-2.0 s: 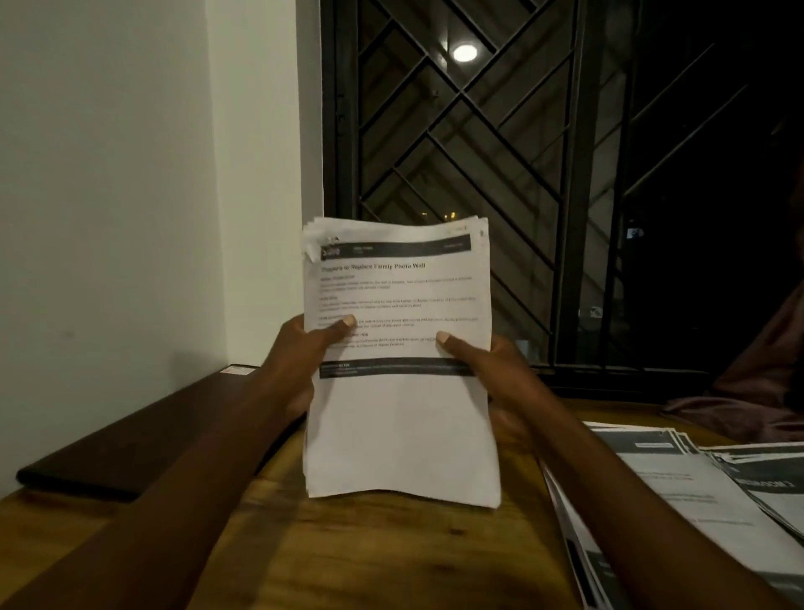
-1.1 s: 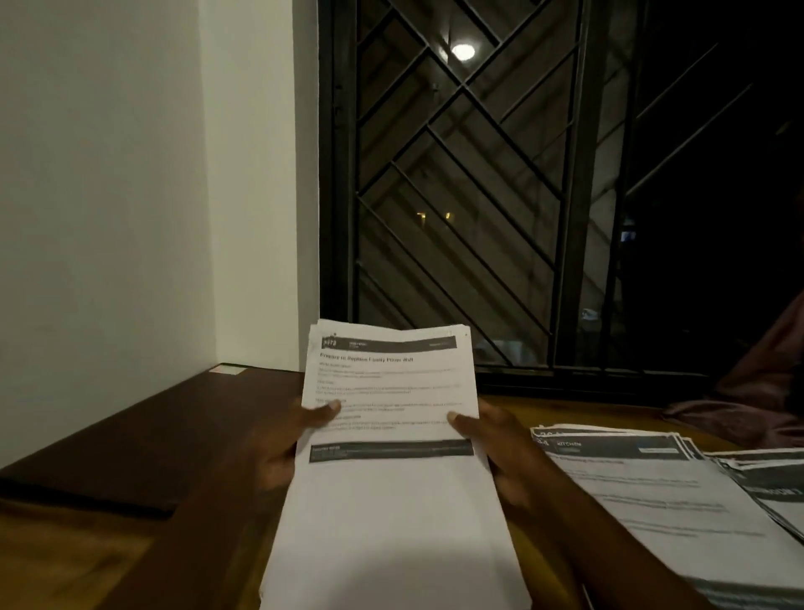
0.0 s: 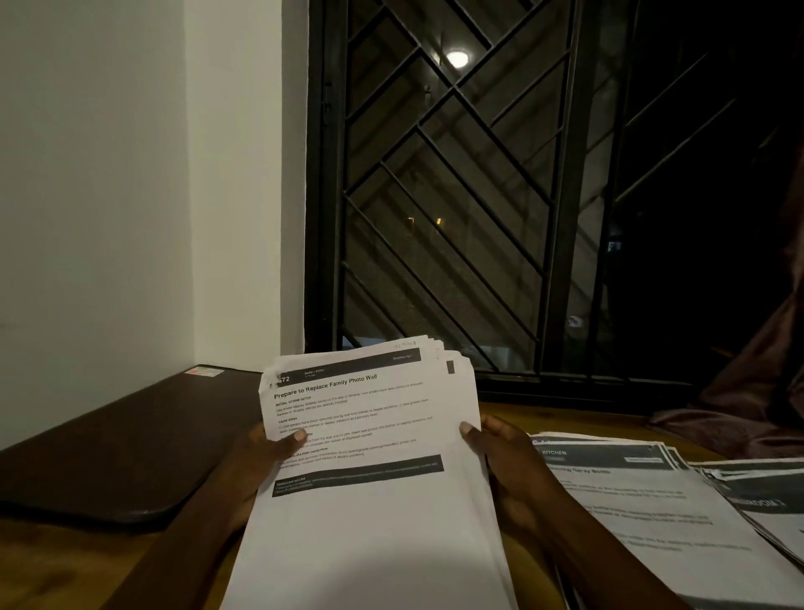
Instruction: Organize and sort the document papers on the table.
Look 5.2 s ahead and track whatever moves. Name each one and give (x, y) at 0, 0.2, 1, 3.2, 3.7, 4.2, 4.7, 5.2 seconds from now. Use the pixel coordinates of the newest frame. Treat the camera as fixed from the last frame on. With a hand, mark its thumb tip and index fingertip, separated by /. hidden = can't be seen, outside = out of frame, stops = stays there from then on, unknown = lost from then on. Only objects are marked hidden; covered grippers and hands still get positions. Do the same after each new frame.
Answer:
stack of printed white papers: (369, 478) (373, 482) (365, 481) hidden (338, 474) (343, 480) (344, 485) (287, 466)
right hand: (458, 422)/(449, 422) (453, 432)/(459, 417) (445, 433)/(446, 433) (485, 435)/(477, 421) (457, 467)/(474, 441) (436, 409)/(444, 390) (422, 436)/(442, 443) (526, 407)/(525, 411)

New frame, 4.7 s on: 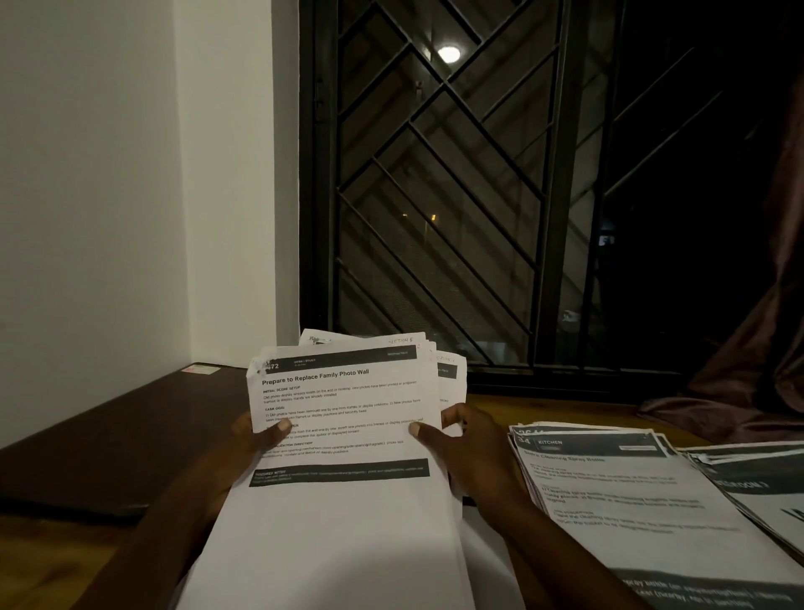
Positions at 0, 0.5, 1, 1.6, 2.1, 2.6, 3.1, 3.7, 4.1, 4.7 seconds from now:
stack of printed white papers: (342, 475) (286, 459) (284, 441) (336, 468) (343, 465) (329, 461) (336, 470) (323, 468) (335, 481) (342, 474)
left hand: (309, 424)/(306, 408) (233, 415)/(239, 412) (222, 399)/(221, 408) (277, 418)/(288, 409) (278, 422)/(290, 407) (272, 419)/(285, 401) (277, 422)/(292, 410) (279, 418)/(289, 401) (291, 434)/(301, 407) (277, 423)/(291, 404)
right hand: (417, 427)/(437, 432) (519, 397)/(518, 400) (475, 434)/(478, 435) (431, 406)/(419, 415) (450, 400)/(453, 393) (456, 425)/(460, 418) (438, 401)/(421, 412) (461, 480)/(486, 443) (406, 435)/(410, 424) (445, 405)/(432, 414)

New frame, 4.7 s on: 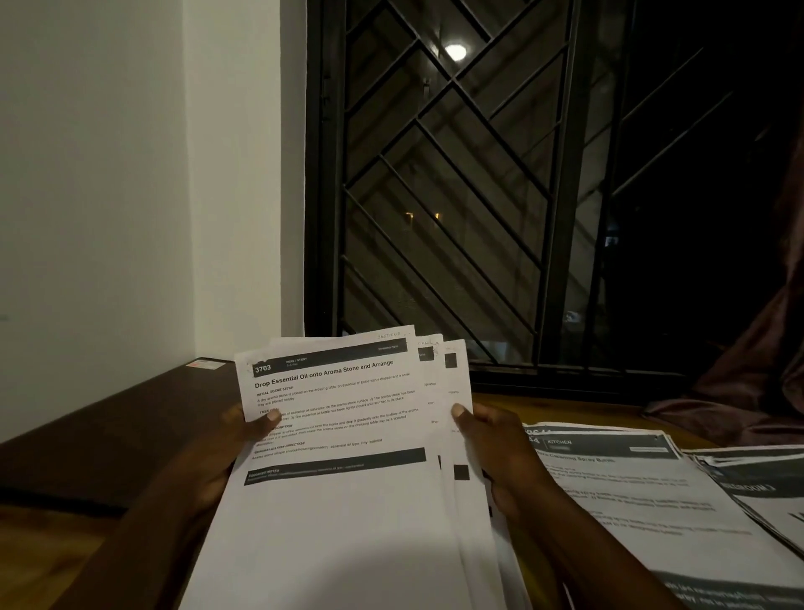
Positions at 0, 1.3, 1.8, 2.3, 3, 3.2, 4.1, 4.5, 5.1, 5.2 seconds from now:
stack of printed white papers: (347, 470) (267, 465) (257, 435) (250, 413) (378, 515) (389, 518) (391, 492) (422, 310) (415, 375) (416, 357)
left hand: (283, 419)/(297, 400) (250, 391)/(258, 414) unknown
right hand: (451, 403)/(438, 411) (491, 409)/(497, 403) (522, 424)/(527, 413) (502, 429)/(508, 421) (459, 440)/(485, 443) (448, 447)/(477, 444) (444, 441)/(436, 432) (490, 264)/(488, 250) (465, 315)/(473, 301) (479, 285)/(480, 278)

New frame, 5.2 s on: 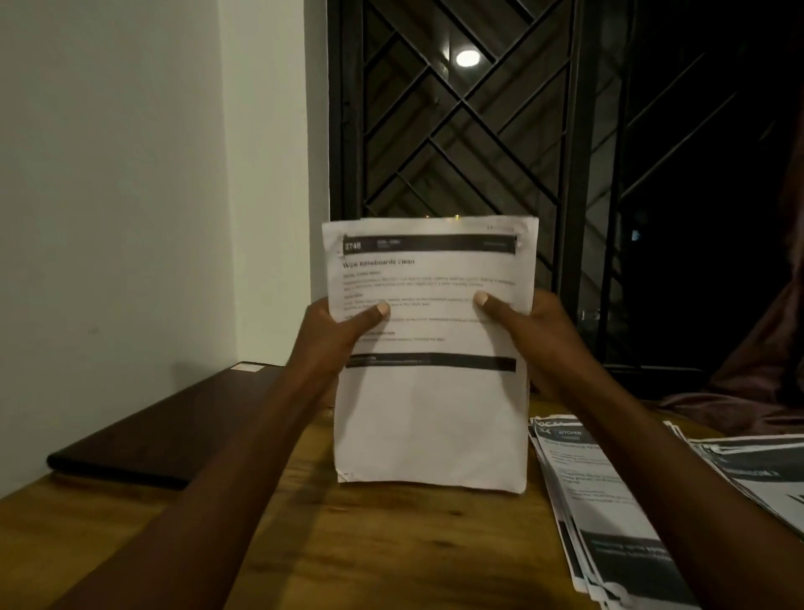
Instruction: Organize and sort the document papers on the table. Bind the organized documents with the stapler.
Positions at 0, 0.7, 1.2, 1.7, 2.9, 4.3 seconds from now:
stack of printed white papers: (431, 355) (436, 354) (425, 373) (426, 378) (430, 475) (429, 474)
left hand: (388, 311)/(381, 295) (386, 300)/(382, 280) (394, 344)/(382, 320) (387, 359)/(387, 334) (389, 415)/(396, 404) (379, 420)/(388, 408)
right hand: (481, 293)/(482, 287) (484, 294)/(495, 280) (470, 305)/(478, 297) (471, 318)/(470, 303) (495, 389)/(501, 383) (495, 383)/(517, 370)

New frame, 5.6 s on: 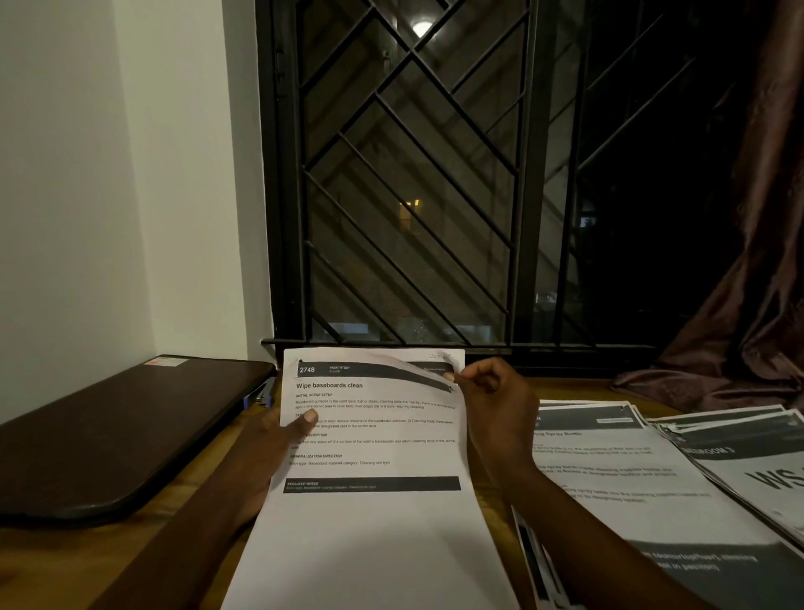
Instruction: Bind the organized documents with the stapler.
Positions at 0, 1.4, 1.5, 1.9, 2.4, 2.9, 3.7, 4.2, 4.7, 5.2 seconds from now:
stack of printed white papers: (373, 480) (371, 477) (372, 477) (369, 474) (370, 477) (371, 477) (371, 478) (371, 480) (370, 478) (364, 456)
left hand: (315, 420)/(323, 404) (316, 420)/(328, 409) (316, 422)/(330, 410) (323, 404)/(324, 396) (322, 403)/(319, 396) (316, 420)/(328, 410) (312, 419)/(325, 400) (312, 417)/(321, 398) (317, 412)/(325, 399) (308, 386)/(317, 377)
right hand: (446, 373)/(459, 378) (448, 370)/(461, 372) (445, 370)/(459, 371) (446, 369)/(439, 361) (437, 398)/(432, 396) (448, 368)/(467, 357) (438, 367)/(470, 358) (452, 378)/(464, 368) (445, 358)/(467, 353) (405, 412)/(400, 400)

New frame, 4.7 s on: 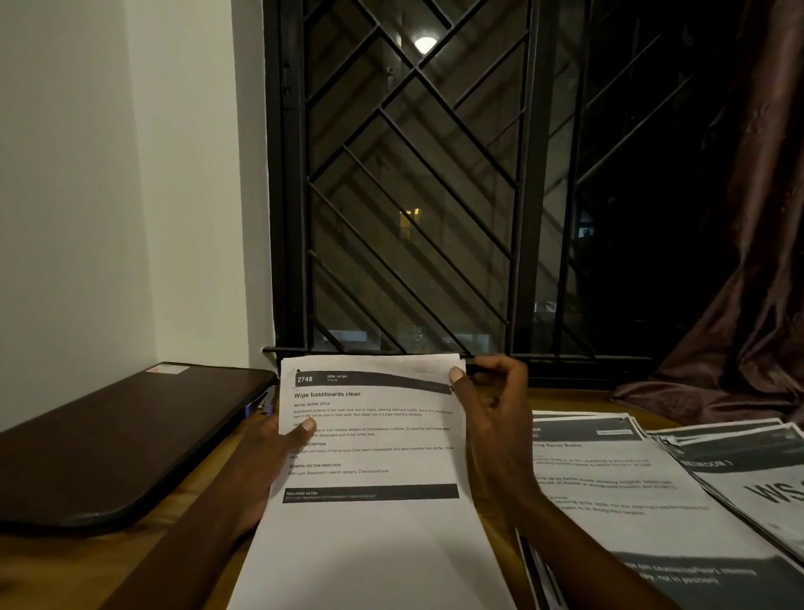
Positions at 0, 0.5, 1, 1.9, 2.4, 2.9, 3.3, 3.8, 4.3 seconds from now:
stack of printed white papers: (372, 488) (367, 466) (353, 327) (293, 456) (298, 544) stops
small blue stapler: (260, 404) (260, 404) (260, 404) (260, 404) (260, 404) (260, 404) (260, 404) (260, 404) (353, 397)
left hand: (319, 422)/(328, 409) (312, 396)/(320, 387) (307, 270)/(300, 253) (253, 406)/(274, 373) (308, 408)/(302, 364) (369, 439)/(364, 456) (351, 431)/(346, 446) (337, 433)/(337, 428) (340, 436)/(342, 437)
right hand: (447, 370)/(469, 365) (407, 423)/(402, 410) (402, 312)/(414, 290) (402, 298)/(388, 295) (373, 406)/(355, 406) (379, 388)/(368, 392) (313, 398)/(290, 388) (288, 408)/(253, 391) (347, 398)/(347, 391)

